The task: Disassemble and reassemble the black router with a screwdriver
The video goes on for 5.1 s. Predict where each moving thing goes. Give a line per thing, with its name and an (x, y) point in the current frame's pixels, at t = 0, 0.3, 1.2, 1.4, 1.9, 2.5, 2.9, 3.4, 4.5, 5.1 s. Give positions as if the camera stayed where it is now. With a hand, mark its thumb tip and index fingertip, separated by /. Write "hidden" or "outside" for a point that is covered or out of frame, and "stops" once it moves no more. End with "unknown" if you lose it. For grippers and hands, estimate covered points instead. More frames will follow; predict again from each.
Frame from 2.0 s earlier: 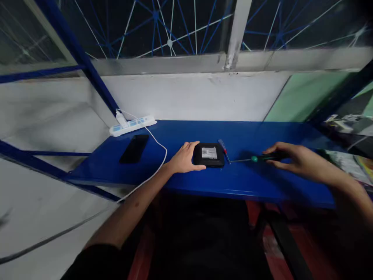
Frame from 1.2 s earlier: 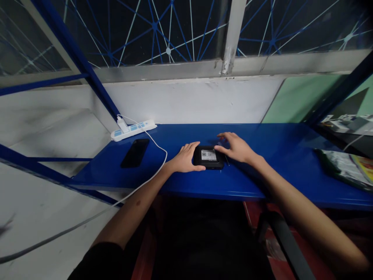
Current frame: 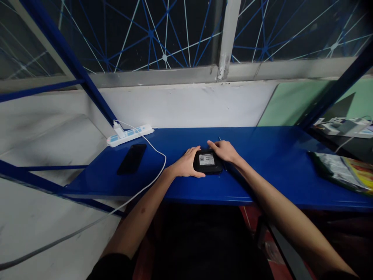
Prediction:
black router cover with label and metal plate: (207, 160) (209, 161) (208, 161) (208, 160) (214, 152) (210, 154) (210, 155) (213, 154) (204, 144) (202, 143)
black router shell with green circuit board: (206, 164) (206, 165) (208, 168) (208, 167) (193, 165) (172, 163) stops
left hand: (205, 177)/(202, 146) (205, 177)/(203, 146) (206, 177)/(203, 144) (205, 177)/(201, 144) (189, 177)/(186, 140) (171, 174)/(174, 141) (204, 174)/(206, 143) (213, 172)/(218, 142) (209, 156)/(203, 128) (203, 154)/(199, 130)
right hand: (207, 141)/(212, 152) (207, 141)/(210, 152) (214, 177)/(209, 147) (212, 174)/(208, 144) (217, 164)/(219, 136) (214, 168)/(214, 140) (214, 169)/(213, 141) (213, 170)/(213, 139) (204, 162)/(207, 128) (201, 158)/(209, 129)

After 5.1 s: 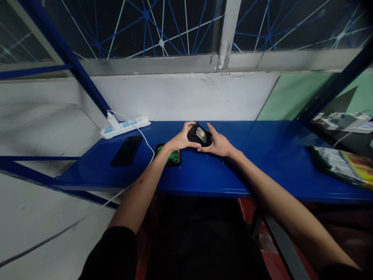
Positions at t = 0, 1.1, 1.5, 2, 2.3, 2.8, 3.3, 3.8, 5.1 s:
small red screwdriver: hidden hidden hidden hidden (223, 146) (223, 135) (220, 137) stops
black router cover with label and metal plate: (200, 136) (203, 138) (207, 152) (208, 163) stops
left hand: (200, 147)/(197, 123) (198, 152)/(201, 123) (204, 168)/(205, 134) (206, 183)/(204, 151) (206, 178)/(204, 149) (208, 175)/(206, 149) (208, 175)/(207, 150) stops
right hand: (198, 151)/(207, 122) (204, 153)/(207, 121) (217, 136)/(216, 125) (212, 145)/(212, 143) (216, 139)/(215, 136) (226, 130)/(227, 117) (222, 134)/(222, 121) (221, 134)/(221, 123) (221, 129)/(218, 126)

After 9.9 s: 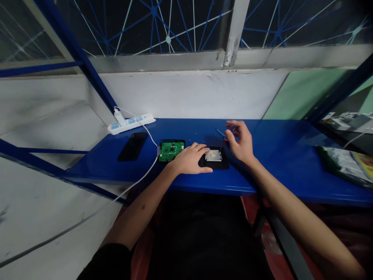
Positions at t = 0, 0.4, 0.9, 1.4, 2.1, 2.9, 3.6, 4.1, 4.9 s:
small red screwdriver: (226, 137) (225, 137) (227, 135) (227, 135) (225, 132) (233, 134) (226, 144) stops
left hand: (213, 171)/(211, 149) (213, 171)/(211, 149) (213, 171)/(211, 149) (213, 171)/(211, 149) (214, 159)/(212, 144) (213, 149)/(210, 141) (214, 173)/(211, 150) stops
right hand: (227, 131)/(227, 123) (226, 130)/(227, 123) (232, 128)/(230, 118) (230, 129)/(230, 118) (229, 127)/(234, 124) (236, 125)/(240, 117) (227, 133)/(227, 125) (228, 134)/(229, 127) (225, 135)/(228, 133)

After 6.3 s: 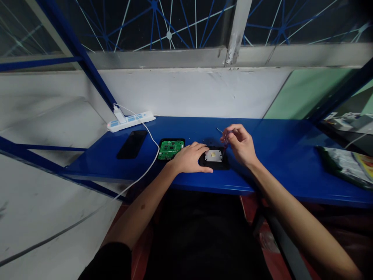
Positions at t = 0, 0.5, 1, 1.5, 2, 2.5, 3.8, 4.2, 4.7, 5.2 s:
right hand: (228, 134)/(228, 131) (231, 130)/(225, 127) (234, 130)/(225, 129) (240, 128)/(230, 130) (231, 133)/(231, 130) (231, 133)/(231, 130) (236, 129)/(230, 127) (235, 131)/(231, 126) (235, 133)/(233, 126) (241, 128)/(242, 124)

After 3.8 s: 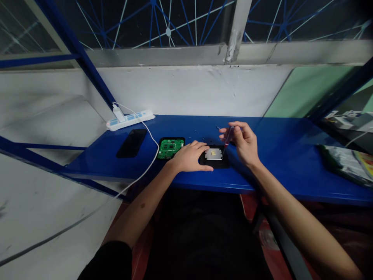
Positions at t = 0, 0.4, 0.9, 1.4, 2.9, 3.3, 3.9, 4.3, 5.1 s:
small red screwdriver: (227, 141) (227, 142) (227, 143) (226, 135) (216, 133) (211, 137) (210, 137) (211, 137) (207, 138)
right hand: (236, 127)/(230, 126) (235, 129)/(231, 124) (235, 131)/(233, 124) (241, 127)/(242, 122) (217, 125)/(221, 117) (210, 131)/(213, 122) (210, 131)/(212, 123) (211, 131)/(213, 122) (207, 131)/(206, 123)

